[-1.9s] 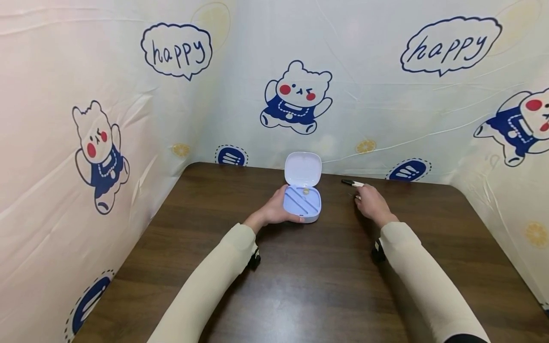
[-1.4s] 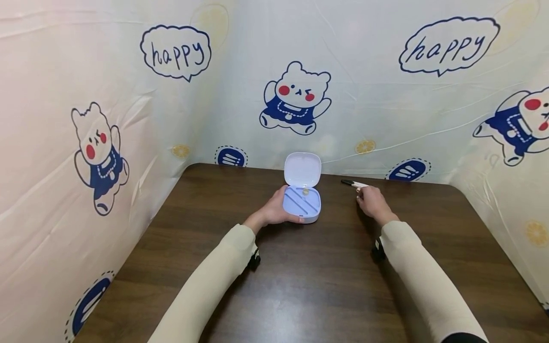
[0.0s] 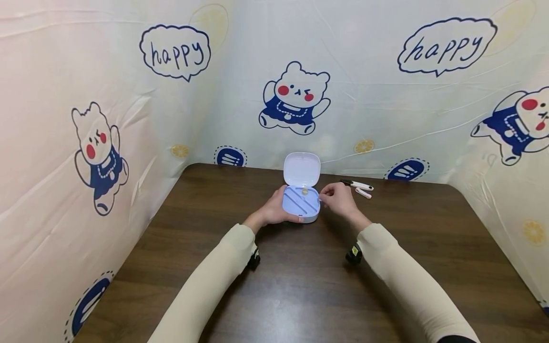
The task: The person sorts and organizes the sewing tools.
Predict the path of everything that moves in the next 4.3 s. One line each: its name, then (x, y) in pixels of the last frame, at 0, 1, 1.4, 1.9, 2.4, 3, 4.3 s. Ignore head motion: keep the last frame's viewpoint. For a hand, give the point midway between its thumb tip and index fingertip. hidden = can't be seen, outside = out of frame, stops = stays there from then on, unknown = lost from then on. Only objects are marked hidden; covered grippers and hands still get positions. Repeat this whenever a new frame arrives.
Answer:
small pinkish-white sewing tool: (364, 193) (364, 193) (364, 193) (364, 193) (364, 193) (358, 194) (332, 203)
right hand: (312, 196) (311, 198) (321, 201) (341, 194) (354, 195) (352, 198) (325, 204)

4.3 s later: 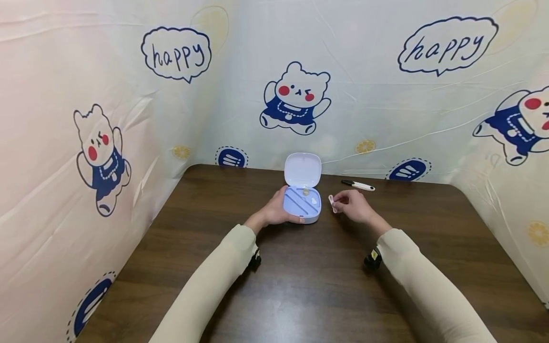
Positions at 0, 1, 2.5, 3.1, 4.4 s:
small pinkish-white sewing tool: (333, 203) (313, 202) (294, 206) stops
right hand: (326, 203) (305, 201) (295, 198) (319, 193) (351, 192)

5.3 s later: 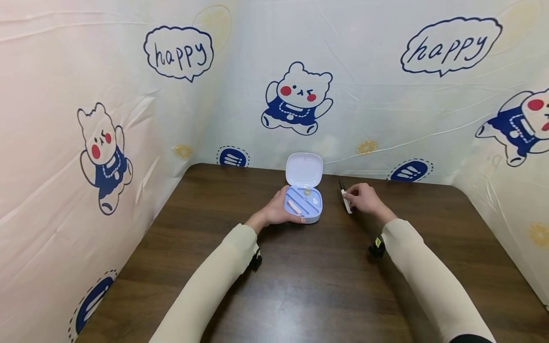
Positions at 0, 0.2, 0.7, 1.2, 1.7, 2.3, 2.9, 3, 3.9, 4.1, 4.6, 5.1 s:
white thread snips with black tip: (346, 197) (337, 197) (322, 193) (313, 196) (305, 194) (302, 199) (302, 199) (303, 200) (307, 205) stops
left hand: (291, 203) (291, 203) (291, 204) (291, 203) (291, 203) (291, 203) (291, 202) (292, 203) (283, 178) stops
right hand: (338, 197) (329, 195) (314, 192) (306, 195) (299, 198) (297, 202) (296, 201) (297, 201) (317, 177) stops

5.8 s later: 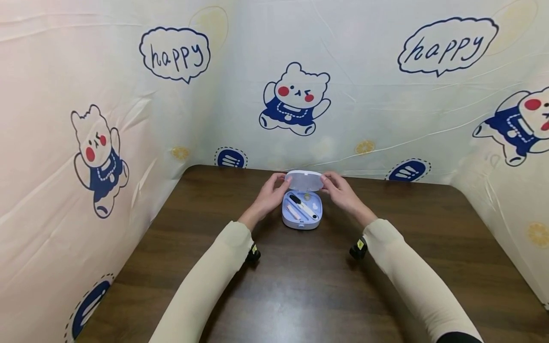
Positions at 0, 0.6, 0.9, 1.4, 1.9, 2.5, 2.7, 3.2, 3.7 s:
left hand: (281, 177) (282, 178) (282, 180) (283, 182) (282, 190) (281, 200) (281, 204) stops
right hand: (313, 178) (312, 182) (312, 182) (309, 186) (307, 194) (307, 204) stops

